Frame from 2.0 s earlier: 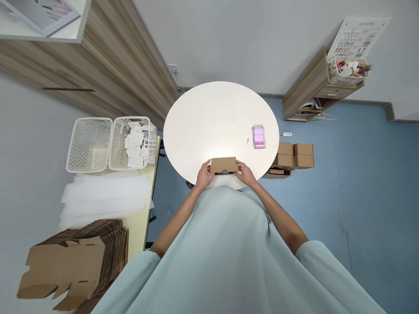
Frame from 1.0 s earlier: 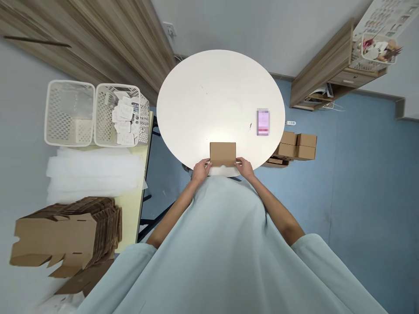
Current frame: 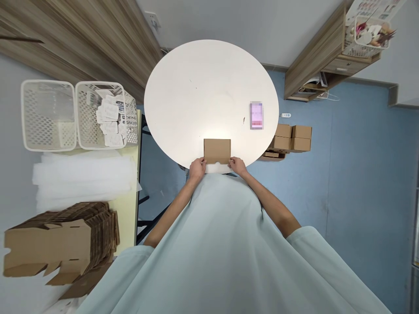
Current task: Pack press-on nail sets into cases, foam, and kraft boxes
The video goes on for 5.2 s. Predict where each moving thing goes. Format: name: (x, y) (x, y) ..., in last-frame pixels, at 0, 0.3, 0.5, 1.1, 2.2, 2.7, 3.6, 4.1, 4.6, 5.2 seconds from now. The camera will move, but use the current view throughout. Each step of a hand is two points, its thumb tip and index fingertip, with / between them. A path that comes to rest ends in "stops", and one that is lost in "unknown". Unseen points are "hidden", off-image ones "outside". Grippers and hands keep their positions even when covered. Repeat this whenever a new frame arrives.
folded kraft box: (217, 151) (217, 150) (218, 151) (220, 153) (220, 154) (222, 165) (273, 172) (291, 147) (284, 141) (283, 141)
left hand: (206, 160)/(207, 159) (204, 161)/(205, 157) (205, 161)/(206, 156) (206, 153)/(206, 150) (208, 156)/(207, 152) (214, 174)/(212, 170) (260, 177)/(261, 171) (281, 153)/(281, 150) unknown
right hand: (230, 161)/(227, 160) (230, 161)/(230, 156) (231, 160)/(229, 156) (234, 152)/(232, 152) (234, 153)/(232, 150) (235, 170)/(234, 168) (284, 181)/(282, 181) (303, 153)/(299, 153) (295, 148)/(291, 149) (292, 147)/(289, 148)

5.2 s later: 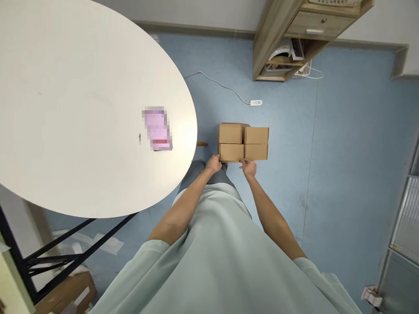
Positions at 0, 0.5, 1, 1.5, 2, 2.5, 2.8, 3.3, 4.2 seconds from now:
left hand: (221, 163)/(223, 158) (214, 177)/(216, 171) (166, 210)/(174, 199) outside/(17, 300) outside outside outside outside outside
right hand: (243, 161)/(240, 161) (232, 171)/(233, 170) (195, 194)/(199, 186) (38, 297)/(70, 264) outside outside outside outside outside

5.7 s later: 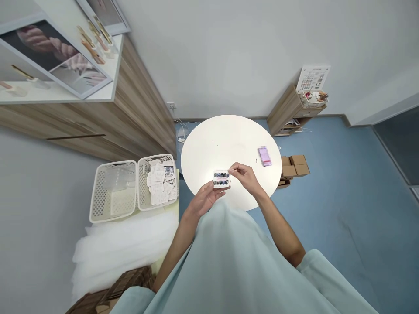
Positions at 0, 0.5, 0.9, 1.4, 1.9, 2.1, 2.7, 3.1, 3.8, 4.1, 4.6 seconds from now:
card of dark press-on nails: (221, 179) (207, 176) (204, 181) (196, 191) (195, 190) (197, 188) (201, 192) (205, 191) (217, 189) (226, 187) (215, 189)
left hand: (215, 181)/(223, 181) (212, 184)/(205, 174) (197, 188)/(192, 180) (186, 189)/(195, 195) (184, 189)/(185, 183) (187, 187)/(187, 182) (191, 191)/(197, 189) (195, 196)/(196, 195) (217, 190)/(214, 191) (224, 186)/(220, 189) (213, 197)/(209, 198)
right hand: (228, 169)/(230, 174) (210, 175)/(213, 176) (209, 175)/(212, 178) (201, 189)/(203, 191) (204, 195)/(204, 195) (204, 195)/(204, 185) (198, 204)/(196, 175) (205, 205)/(203, 179) (216, 198)/(211, 177) (225, 195)/(221, 174) (216, 195)/(208, 181)

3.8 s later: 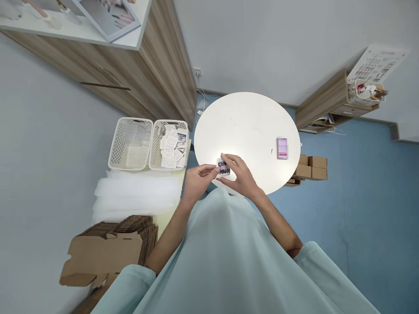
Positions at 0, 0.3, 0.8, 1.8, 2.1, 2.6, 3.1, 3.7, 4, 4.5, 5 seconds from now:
clear hinged plastic case: hidden hidden hidden hidden hidden (143, 138) (134, 142) (194, 148) (223, 154) (232, 162) (231, 169)
left hand: (223, 168)/(219, 168) (231, 166)/(226, 169) (217, 175)/(213, 175) (142, 155)/(143, 152) (142, 146)/(142, 139) (149, 145)/(147, 137) (139, 147)/(137, 137) (191, 168)/(192, 153) (218, 171)/(221, 162) (227, 165)/(221, 160) (227, 171)/(220, 165)
right hand: (219, 175)/(219, 152) (229, 175)/(231, 152) (220, 173)/(216, 157) (196, 169)/(199, 154) (189, 169)/(193, 155) (189, 171)/(196, 159) (187, 170)/(191, 158) (200, 149)/(207, 143) (225, 156)/(231, 149) (235, 165)/(240, 153) (232, 178)/(230, 157)

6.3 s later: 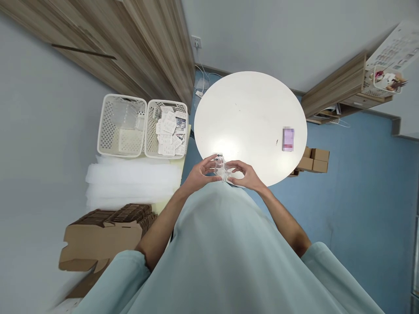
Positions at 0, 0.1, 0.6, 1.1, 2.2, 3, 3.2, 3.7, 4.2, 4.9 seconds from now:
card of dark press-on nails: (218, 158) (218, 158) (218, 158) (218, 158) (219, 159) (237, 146) (229, 154) (228, 167) (226, 171) (218, 163)
clear hinged plastic case: (221, 169) (221, 168) (222, 164) (220, 161) (192, 168) (218, 155) (225, 153) (230, 157) (228, 161) (219, 163)
left hand: (223, 178)/(219, 154) (221, 178)/(217, 151) (218, 167)/(216, 148) (214, 170)/(206, 148) (185, 173)/(176, 157) (212, 159)/(204, 141) (220, 157)/(213, 138) (224, 162)/(218, 142) (221, 166)/(216, 146) (207, 155)/(209, 144)
right hand: (228, 178)/(226, 165) (228, 177)/(227, 165) (232, 169)/(231, 164) (230, 146)/(226, 157) (223, 162)/(222, 156) (243, 149)/(244, 145) (237, 156)/(237, 152) (236, 167)/(234, 162) (243, 151)/(242, 151) (229, 166)/(228, 161)

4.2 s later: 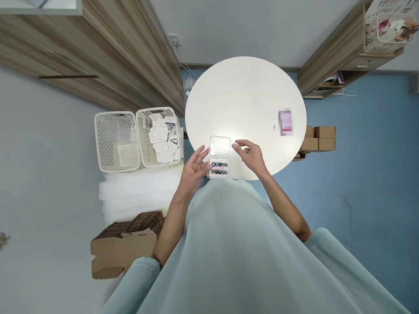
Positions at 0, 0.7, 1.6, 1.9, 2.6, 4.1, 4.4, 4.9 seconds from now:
card of dark press-on nails: (219, 168) (210, 162) (215, 158) (211, 158) (201, 158) (205, 157) stops
clear hinged plastic case: (219, 158) (210, 162) (215, 158) (212, 158) (202, 158) (205, 157) stops
white foam sheet: (139, 191) (139, 191) (139, 191) (139, 191) (139, 191) (139, 191) (138, 191) (128, 198)
left hand: (212, 164)/(205, 145) (195, 156)/(198, 144) (207, 163)/(201, 151) (205, 165)/(200, 154) (194, 162)/(190, 153) (152, 205)/(155, 200) (145, 216)/(151, 211) (133, 214)/(141, 208)
right hand: (232, 145)/(233, 145) (218, 163)/(218, 158) (218, 166)/(223, 169) (214, 165)/(219, 169) (202, 167)/(194, 142) (160, 191)/(155, 184) (164, 188)/(163, 184) (148, 194)/(154, 193)

